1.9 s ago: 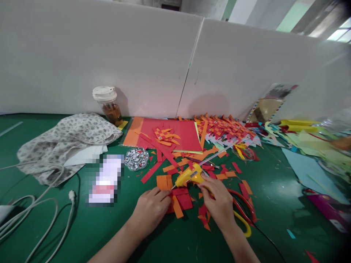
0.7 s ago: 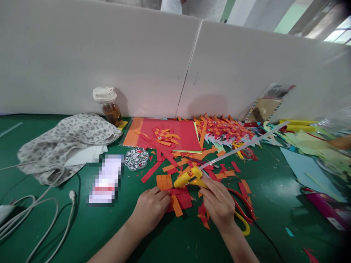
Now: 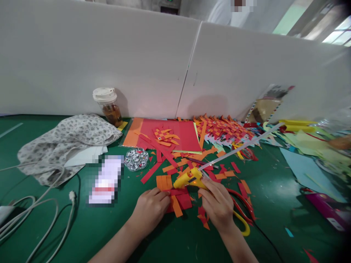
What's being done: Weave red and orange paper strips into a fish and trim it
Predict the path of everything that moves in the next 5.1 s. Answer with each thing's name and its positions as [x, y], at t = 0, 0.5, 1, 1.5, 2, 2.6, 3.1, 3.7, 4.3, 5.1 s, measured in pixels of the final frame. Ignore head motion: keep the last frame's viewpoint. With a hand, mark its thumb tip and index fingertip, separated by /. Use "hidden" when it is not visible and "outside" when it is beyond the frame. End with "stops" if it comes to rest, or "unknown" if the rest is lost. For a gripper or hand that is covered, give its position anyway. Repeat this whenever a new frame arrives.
yellow hot glue gun: [191, 177] [190, 177] [196, 172] [191, 176] [197, 173] [203, 170] [205, 169] [199, 177] [189, 176] [204, 181]
left hand: [167, 201]/[168, 203] [167, 200]/[168, 203] [168, 200]/[169, 202] [168, 200]/[168, 202] [165, 200]/[170, 199] [162, 198]/[170, 196] [167, 194]/[174, 190] [207, 190]/[206, 182] [190, 186]/[185, 181] [209, 195]/[209, 191]
right hand: [205, 189]/[199, 191] [204, 189]/[196, 188] [199, 183]/[204, 176] [198, 188]/[197, 182] [202, 184]/[206, 178] [205, 182]/[212, 177] [205, 186]/[213, 182] [194, 204]/[209, 197] [236, 177]/[229, 170] [209, 186]/[204, 181]

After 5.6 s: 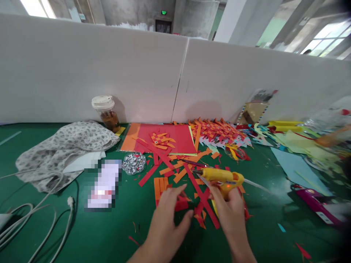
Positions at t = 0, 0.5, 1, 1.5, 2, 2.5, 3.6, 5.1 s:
yellow hot glue gun: [224, 179] [204, 172] [194, 172] [188, 176] stops
woven red and orange paper piece: [166, 190] [171, 197] stops
left hand: [187, 210]/[186, 187] [165, 200]/[167, 198] [164, 202]/[168, 197] [163, 205]/[170, 199] [164, 204]/[170, 199] stops
right hand: [209, 184]/[213, 187] [199, 179]/[210, 179] [194, 179]/[200, 172] [192, 181]/[196, 175] [192, 181]/[193, 174] [193, 181]/[193, 175] [195, 181]/[195, 174] [191, 181]/[193, 173]

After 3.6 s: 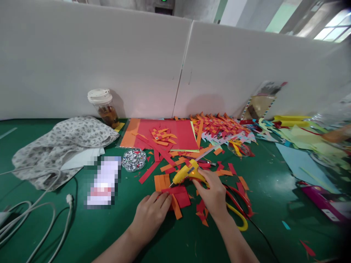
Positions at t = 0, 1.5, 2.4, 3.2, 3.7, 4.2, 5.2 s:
yellow hot glue gun: [189, 172] [188, 172] [202, 167] stops
left hand: [165, 202]/[171, 197] [166, 199]/[168, 197] [165, 200]/[169, 193] [163, 200]/[168, 192] [165, 199]/[169, 187] [165, 198]/[168, 187] [163, 199]/[166, 190]
right hand: [198, 178]/[197, 170] [193, 178]/[195, 170] [185, 198]/[173, 196] [182, 196]/[169, 188] [187, 194]/[174, 190] [206, 173]/[210, 166] [202, 173]/[208, 168]

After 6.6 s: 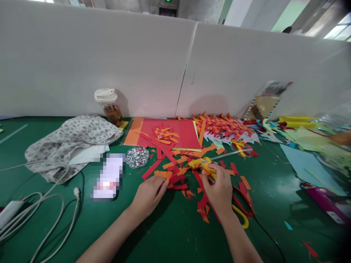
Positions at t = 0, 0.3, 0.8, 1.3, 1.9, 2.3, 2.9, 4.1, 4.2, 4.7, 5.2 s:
woven red and orange paper piece: [171, 180] [172, 184] [171, 176] [164, 169] [162, 177] [136, 163] [143, 168] [168, 194] [168, 194] [166, 193] [165, 191]
left hand: [166, 182]/[167, 187] [171, 188]/[169, 185] [166, 180]/[168, 182] [163, 168]/[163, 165] [164, 181]/[163, 172] [137, 167]/[134, 162] [147, 172]/[141, 164] [170, 202]/[167, 182] [170, 200]/[167, 182] [170, 197]/[168, 186] [167, 190]/[168, 183]
right hand: [205, 172]/[208, 167] [205, 172]/[209, 166] [206, 172]/[209, 166] [207, 173]/[209, 169] [171, 181]/[174, 185] [173, 183]/[175, 183] [169, 188]/[167, 191] [178, 183]/[181, 184] [179, 185]/[180, 186] [173, 184]/[174, 185] [176, 189]/[178, 180]

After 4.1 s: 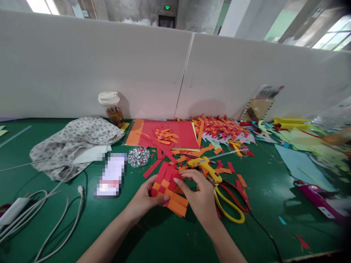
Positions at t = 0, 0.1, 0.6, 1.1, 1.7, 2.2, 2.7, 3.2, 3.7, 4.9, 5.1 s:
woven red and orange paper piece: [169, 190] [169, 190] [167, 189] [166, 188] [166, 189] [159, 199] [164, 212] [175, 207] [181, 202] [178, 207] [178, 206]
left hand: [171, 197]/[168, 179] [171, 195]/[167, 179] [170, 192]/[169, 183] [168, 186]/[168, 180] [171, 196]/[167, 185] [165, 201]/[163, 198] [167, 206]/[168, 206] [168, 211]/[178, 209] [161, 196]/[164, 196] [172, 198]/[168, 202] [171, 198]/[167, 201]
right hand: [179, 179]/[181, 180] [179, 180]/[180, 181] [174, 180]/[175, 181] [176, 185]/[178, 177] [179, 187]/[180, 181] [182, 201]/[179, 199] [188, 196]/[180, 199] [181, 195]/[187, 188] [185, 190]/[181, 186] [178, 187]/[182, 175] [178, 187]/[183, 176]

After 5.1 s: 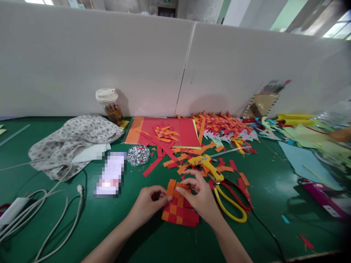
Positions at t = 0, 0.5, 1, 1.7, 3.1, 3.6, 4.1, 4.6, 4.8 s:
yellow hot glue gun: [204, 163] [204, 163] [204, 163] [204, 163] [203, 163] [206, 160] [187, 169] stops
left hand: [172, 197]/[168, 200] [172, 195]/[171, 199] [173, 196]/[170, 200] [171, 199]/[170, 192] [171, 199]/[170, 190] [166, 197]/[168, 197] stops
right hand: [179, 187]/[183, 174] [177, 189]/[182, 175] [177, 191]/[181, 176] [179, 187]/[182, 176] [202, 169]/[210, 162] [207, 167]/[215, 160] [195, 177]/[194, 167] stops

